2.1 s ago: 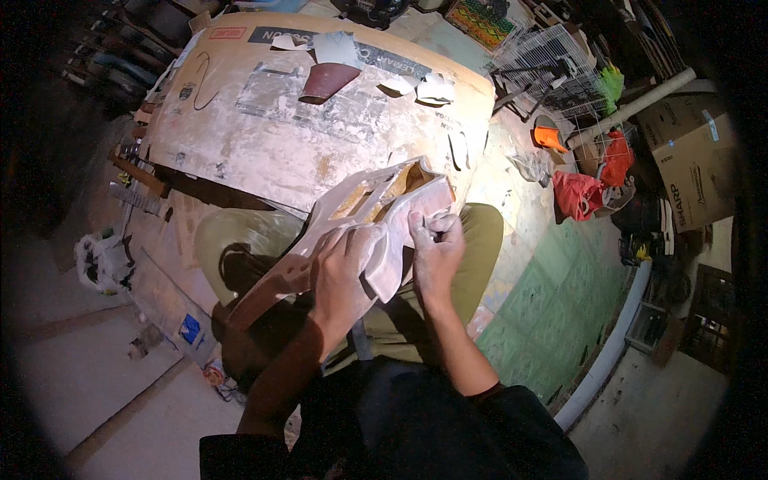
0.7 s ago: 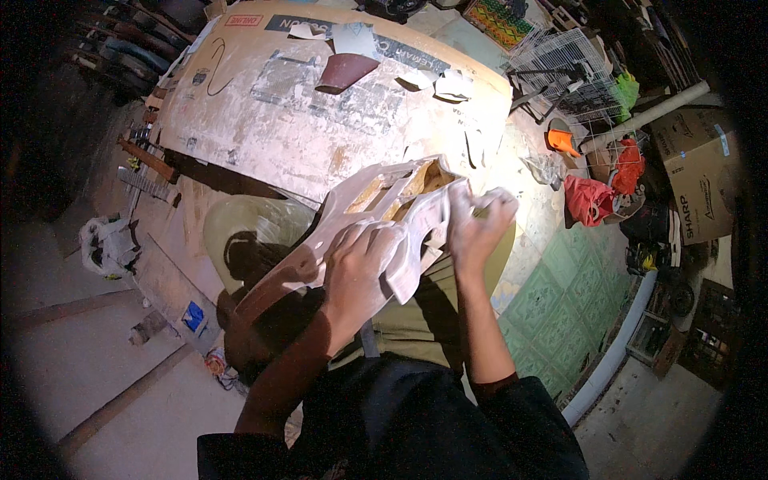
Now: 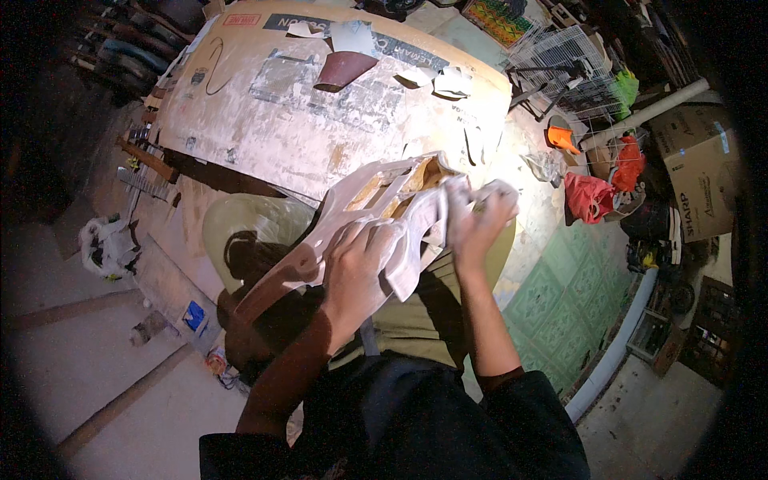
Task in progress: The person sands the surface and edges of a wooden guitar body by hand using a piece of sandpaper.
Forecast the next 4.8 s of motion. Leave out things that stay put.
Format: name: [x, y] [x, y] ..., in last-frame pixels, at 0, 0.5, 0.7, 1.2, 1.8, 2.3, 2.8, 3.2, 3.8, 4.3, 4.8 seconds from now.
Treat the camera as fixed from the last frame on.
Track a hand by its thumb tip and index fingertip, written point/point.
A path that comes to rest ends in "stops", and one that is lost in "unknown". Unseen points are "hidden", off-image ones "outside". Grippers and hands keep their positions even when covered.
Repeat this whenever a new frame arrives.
wooden guitar body: [377, 214] [381, 211] [374, 214] [376, 214] [375, 206] [379, 204] [379, 210] [380, 212] [382, 213] [365, 209] [358, 213]
folded pale sandpaper piece: [451, 197] [464, 186] [446, 196] [450, 195] [464, 210] [391, 279] [467, 231] [436, 241] [442, 259] [417, 237] [410, 250]
left hand: [399, 258]/[395, 228] [397, 255]/[395, 227] [397, 257]/[393, 224] [397, 258]/[391, 224] [382, 231]/[360, 207] [383, 229]/[362, 204] [383, 234]/[368, 209] [384, 242]/[376, 218] [388, 242]/[385, 222] [366, 253]/[360, 230] [354, 264]/[336, 236]
right hand: [440, 194]/[461, 207] [438, 193]/[462, 204] [436, 191]/[458, 205] [437, 188]/[459, 201] [460, 202]/[467, 188] [387, 276]/[369, 226] [456, 241]/[472, 217] [435, 246]/[427, 214] [448, 251]/[421, 238] [409, 254]/[413, 231] [411, 259]/[404, 243]

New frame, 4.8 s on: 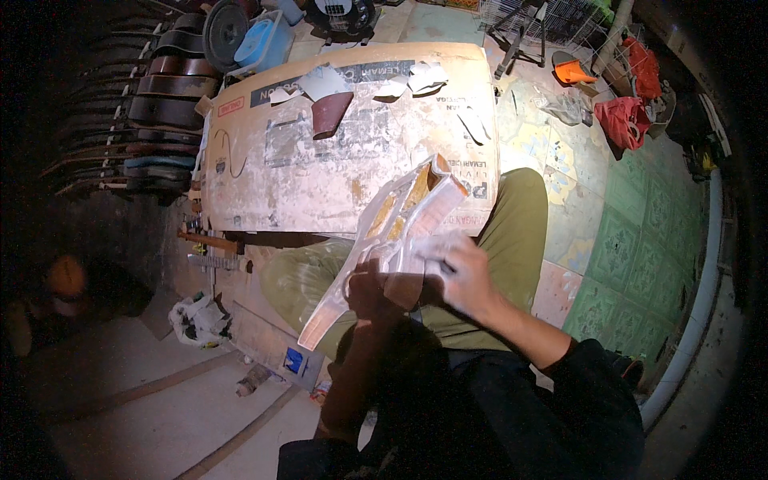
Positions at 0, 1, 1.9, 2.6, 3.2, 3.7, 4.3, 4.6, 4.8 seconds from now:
wooden guitar body: [391, 232] [392, 231] [391, 233] [398, 236] [391, 242] [379, 236] [372, 230] stops
folded pale sandpaper piece: [430, 252] [422, 259] [420, 248] [430, 239] [420, 286] [467, 222] [421, 226] [425, 231] [428, 215]
left hand: [402, 278]/[379, 257] [418, 282]/[408, 257] [415, 277]/[400, 258] [426, 268]/[402, 236] [416, 271]/[394, 237] [401, 248]/[380, 218] [396, 246]/[378, 216] [410, 250]/[383, 220] [404, 252]/[388, 225]
right hand: [435, 260]/[420, 248] [432, 266]/[415, 251] [431, 274]/[417, 262] [446, 265]/[414, 260] [438, 288]/[406, 296] [461, 234]/[452, 209] [426, 229]/[413, 216] [441, 245]/[419, 222] [446, 244]/[419, 212]

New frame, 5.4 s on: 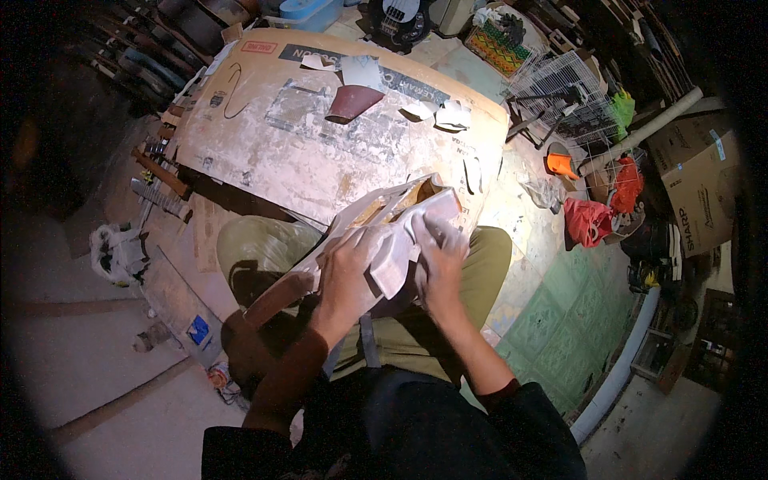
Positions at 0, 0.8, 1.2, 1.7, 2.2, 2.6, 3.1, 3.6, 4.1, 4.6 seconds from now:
folded pale sandpaper piece: [415, 230] [425, 243] [429, 230] [422, 250] [419, 251] [417, 229] [417, 230] [422, 241] [405, 263] [402, 254]
left hand: [394, 264]/[388, 233] [392, 265]/[388, 238] [389, 262]/[387, 237] [380, 260]/[372, 236] [381, 259]/[373, 236] [379, 261]/[372, 236] [384, 262]/[377, 239] [380, 260]/[373, 228] [388, 258]/[378, 226] [390, 263]/[384, 231]
right hand: [424, 250]/[416, 224] [429, 260]/[416, 227] [422, 251]/[416, 226] [409, 255]/[405, 236] [413, 259]/[407, 235] [414, 255]/[406, 229] [418, 261]/[407, 227] [418, 267]/[407, 235] [412, 279]/[400, 248] [411, 279]/[396, 251]

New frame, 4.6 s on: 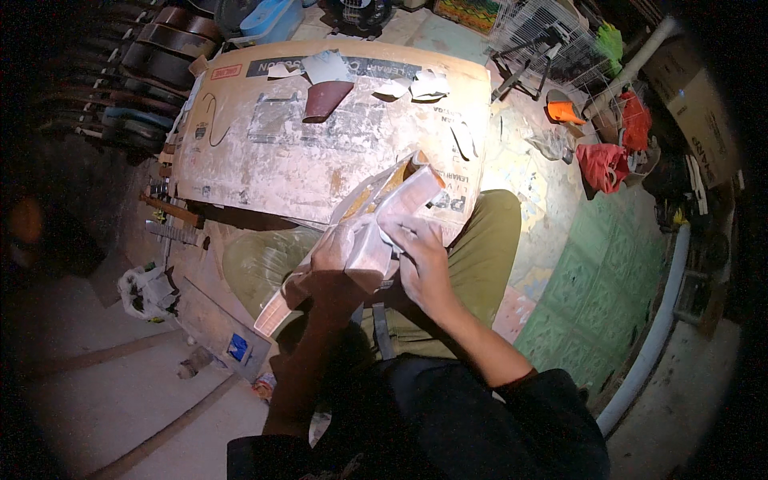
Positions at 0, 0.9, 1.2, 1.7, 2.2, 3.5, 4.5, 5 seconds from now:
folded pale sandpaper piece: [391, 238] [423, 247] [410, 243] [403, 265] [398, 260] [405, 253] [414, 245] [419, 232]
left hand: [382, 249]/[367, 219] [387, 258]/[371, 230] [391, 271]/[377, 240] [388, 271]/[371, 237] [389, 268]/[372, 234] [384, 276]/[377, 241] [393, 266]/[376, 238] [388, 253]/[378, 230]
right hand: [408, 261]/[384, 236] [422, 244]/[422, 239] [401, 243]/[406, 246] [400, 243]/[406, 249] [394, 241]/[403, 249] [395, 247]/[410, 254] [406, 229]/[425, 238] [413, 216]/[432, 227]

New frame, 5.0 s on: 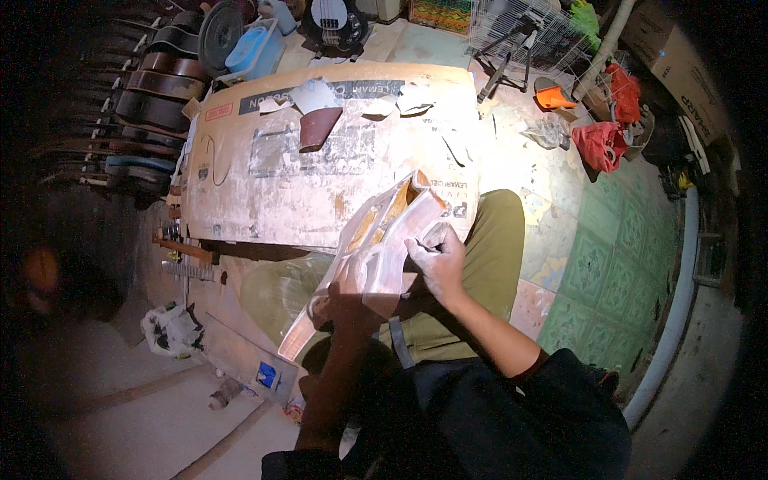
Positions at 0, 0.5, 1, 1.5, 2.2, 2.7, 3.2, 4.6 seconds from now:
wooden guitar body: [372, 242] [329, 187] [336, 173] [334, 172] [337, 169] [337, 167] [325, 173] [371, 242]
folded pale sandpaper piece: [422, 245] [390, 330] [387, 364] [368, 327] [379, 357] [368, 329] [398, 336] [423, 230]
left hand: [394, 270]/[381, 249] [331, 154]/[314, 145] [333, 127]/[310, 123] [332, 126]/[308, 124] [336, 124]/[308, 123] [332, 127]/[303, 121] [316, 132]/[295, 128] [399, 257]/[378, 236]
right hand: [414, 230]/[434, 239] [371, 328]/[349, 305] [368, 373]/[327, 335] [352, 365]/[324, 311] [363, 379]/[332, 335] [357, 359]/[326, 312] [373, 332]/[359, 307] [410, 219]/[430, 224]

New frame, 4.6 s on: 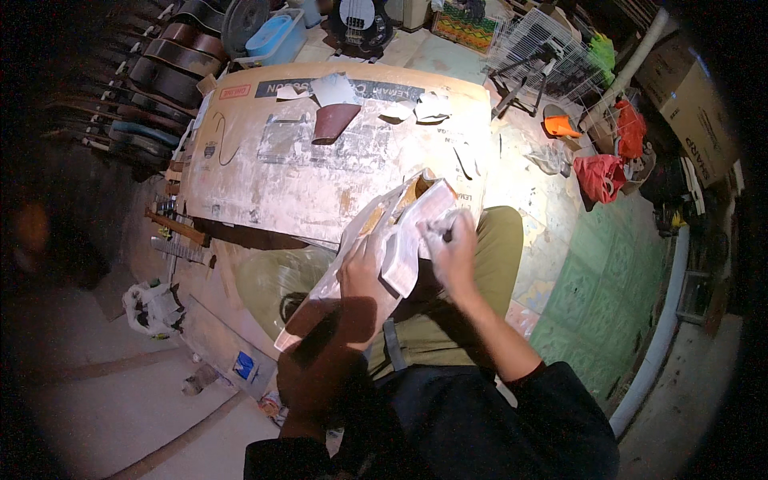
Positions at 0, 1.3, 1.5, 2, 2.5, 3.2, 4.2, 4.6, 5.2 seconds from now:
wooden guitar body: [382, 238] [376, 234] [362, 221] [366, 208] [362, 205] [341, 184] [373, 232] [391, 234] [386, 234]
folded pale sandpaper piece: [432, 233] [477, 190] [405, 276] [437, 209] [447, 203] hidden [466, 211] [468, 225] [426, 239]
left hand: [407, 256]/[389, 233] [399, 240]/[375, 213] [383, 222]/[365, 194] [383, 216]/[368, 186] [364, 207]/[347, 187] [348, 171]/[296, 153] [400, 230]/[378, 196] [417, 246]/[392, 217] [399, 253]/[385, 224]
right hand: [421, 221]/[439, 228] [465, 185]/[473, 181] [384, 274]/[392, 203] [420, 212]/[443, 171] [438, 200]/[452, 169] [391, 222]/[409, 206] [462, 196]/[464, 192] [468, 225]/[468, 221] [423, 262]/[418, 239]

